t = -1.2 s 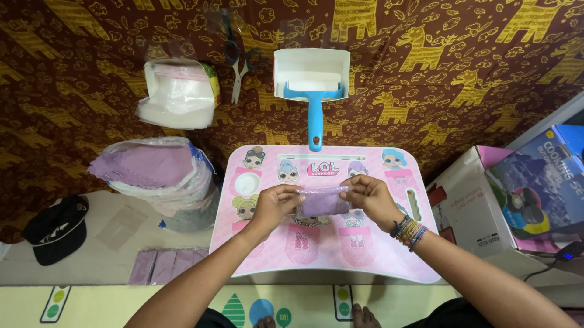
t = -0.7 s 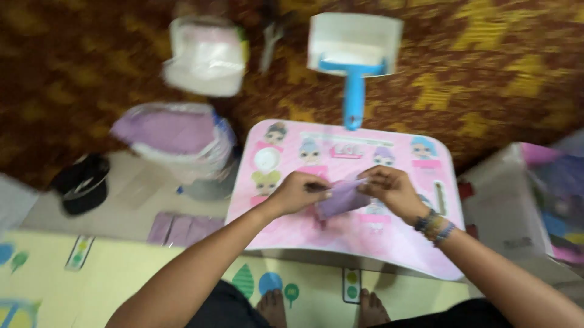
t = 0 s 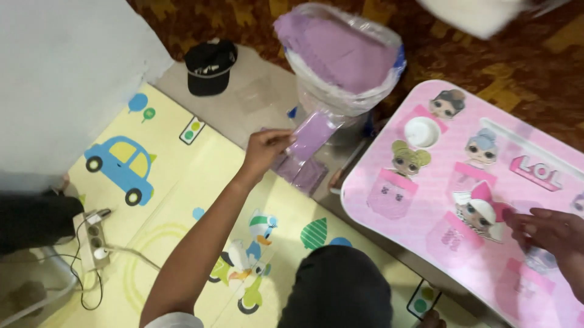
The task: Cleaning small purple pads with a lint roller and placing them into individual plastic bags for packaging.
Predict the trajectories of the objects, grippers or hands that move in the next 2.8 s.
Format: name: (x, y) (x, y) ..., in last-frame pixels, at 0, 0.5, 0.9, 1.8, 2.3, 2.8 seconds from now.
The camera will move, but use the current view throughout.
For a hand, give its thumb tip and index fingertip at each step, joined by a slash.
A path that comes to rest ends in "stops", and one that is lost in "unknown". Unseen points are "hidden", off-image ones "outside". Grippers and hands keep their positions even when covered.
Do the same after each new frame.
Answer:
purple pad in clear plastic bag: (311, 136) (292, 160) (293, 164) (295, 165) (291, 162) (291, 162)
left hand: (296, 140)/(296, 133) (283, 165)/(282, 160) (284, 165)/(284, 162) (287, 174)/(291, 166) (276, 91)/(279, 87) (298, 47)/(304, 48)
right hand: (530, 226)/(532, 212) (517, 228)/(510, 220) (522, 230)/(519, 216) (523, 230)/(521, 216) (523, 235)/(523, 226) (539, 225)/(514, 226)

